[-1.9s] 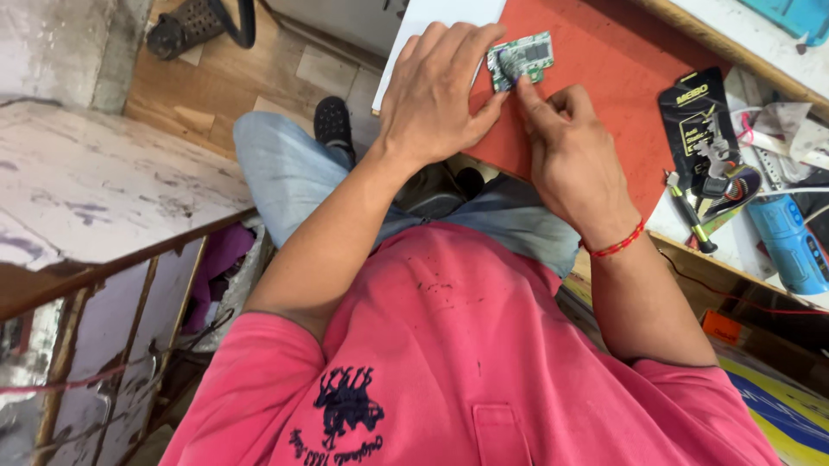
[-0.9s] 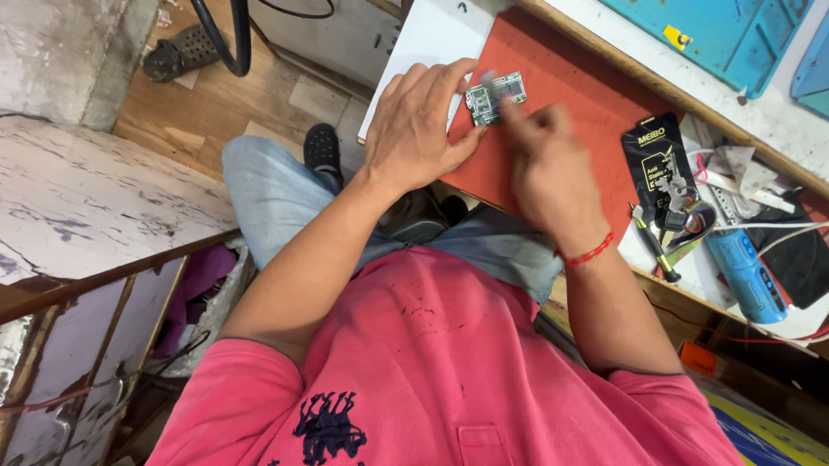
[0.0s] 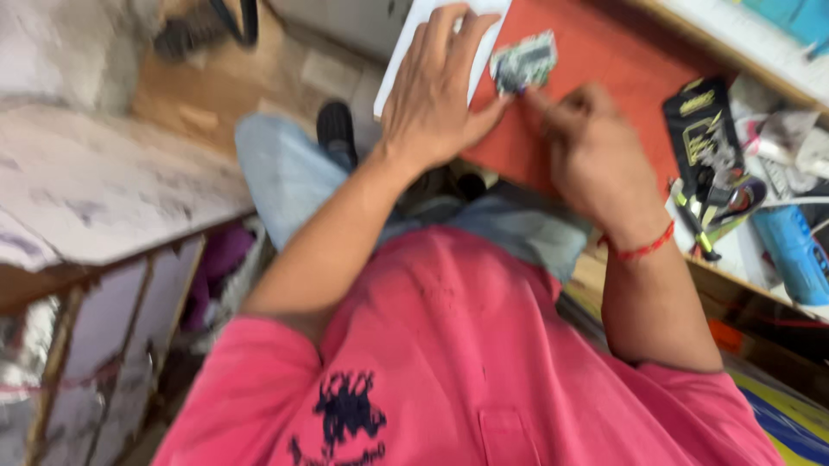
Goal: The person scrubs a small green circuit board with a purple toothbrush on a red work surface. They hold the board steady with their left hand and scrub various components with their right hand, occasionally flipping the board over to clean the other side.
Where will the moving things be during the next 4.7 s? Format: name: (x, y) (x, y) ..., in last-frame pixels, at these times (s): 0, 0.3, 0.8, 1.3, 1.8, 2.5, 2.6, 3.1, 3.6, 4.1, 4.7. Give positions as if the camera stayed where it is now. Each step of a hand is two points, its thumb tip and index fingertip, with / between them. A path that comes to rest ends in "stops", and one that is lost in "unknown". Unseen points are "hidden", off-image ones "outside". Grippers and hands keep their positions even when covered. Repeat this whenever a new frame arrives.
small green circuit board: (523, 62) (522, 69) (518, 78) (512, 76) (521, 73) (522, 78) (520, 75) (514, 79) (514, 87) stops
purple toothbrush: (521, 88) (524, 83) (548, 82) (544, 72) (524, 91) (567, 65) (540, 68) (507, 102) (514, 98) (522, 94) (533, 111)
left hand: (502, 98)/(492, 15) (499, 107)/(498, 34) (498, 113)/(500, 43) (491, 114)/(491, 42) (497, 106)/(496, 35) (499, 114)/(501, 42) (491, 113)/(492, 42) (492, 116)/(489, 55) (540, 176)/(550, 148) (632, 356)/(658, 314) (420, 32)/outside
right hand: (558, 120)/(533, 83) (550, 135)/(527, 95) (564, 130)/(547, 88) (558, 120)/(545, 78) (548, 139)/(535, 95) (568, 118)/(558, 65) (559, 134)/(550, 79) (533, 144)/(520, 108) (534, 137)/(524, 99) (532, 140)/(529, 101) (543, 153)/(539, 110)

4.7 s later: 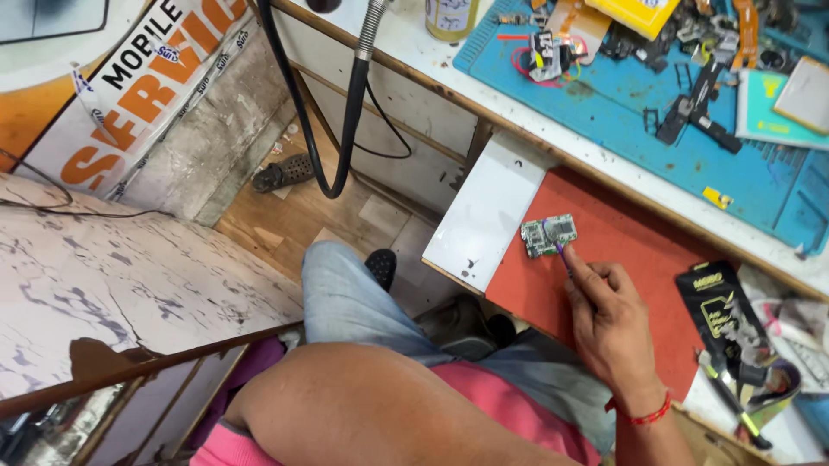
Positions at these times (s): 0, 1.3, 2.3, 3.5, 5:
small green circuit board: (548, 234) (535, 214) stops
purple toothbrush: (560, 245) (562, 213) (541, 227) (563, 213) (532, 230)
left hand: (474, 195)/(461, 160) (521, 238)/(512, 200) (524, 240)/(510, 203) (525, 243)/(514, 204) (519, 235)/(510, 186)
right hand: (569, 280)/(565, 245) (571, 260)/(560, 222) (566, 263)/(549, 226) (583, 254)/(565, 218) (560, 264)/(535, 228)

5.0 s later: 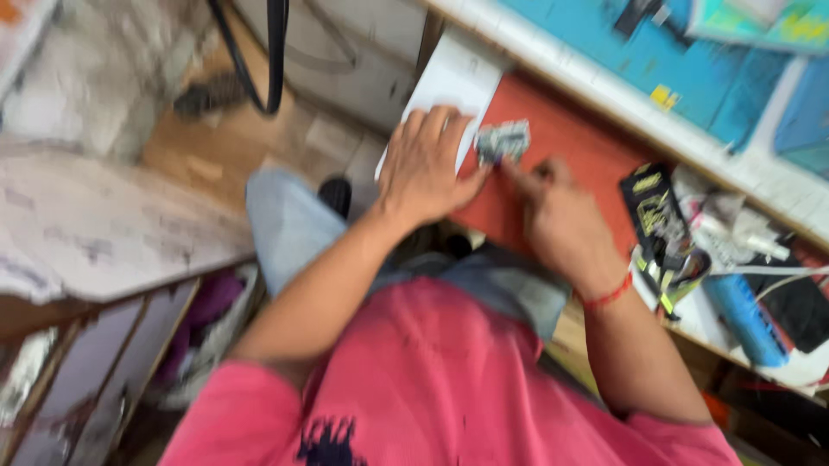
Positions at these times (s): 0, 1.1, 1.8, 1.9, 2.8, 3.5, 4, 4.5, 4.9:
purple toothbrush: (499, 159) (523, 134) (521, 148) (519, 155) (532, 144) (524, 152) (520, 155) (533, 155) (541, 149)
left hand: (486, 164)/(473, 112) (490, 170)/(478, 128) (496, 170)/(484, 130) (498, 171)/(487, 131) (493, 168)/(482, 130) (490, 162)/(482, 123) (489, 169)/(481, 133) stops
right hand: (528, 192)/(502, 157) (540, 180)/(519, 144) (536, 194)/(518, 157) (545, 195)/(529, 156) (550, 192)/(530, 153) (545, 183)/(530, 143) (548, 191)/(529, 150) (555, 188)/(545, 152) (556, 193)/(544, 156)

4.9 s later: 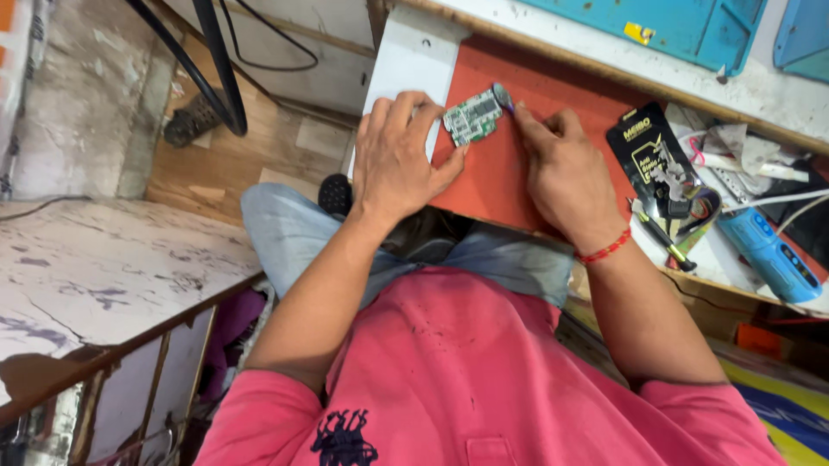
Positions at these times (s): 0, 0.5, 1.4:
right hand: (536, 152)/(515, 115) (520, 145)/(499, 107) (530, 154)/(505, 119)

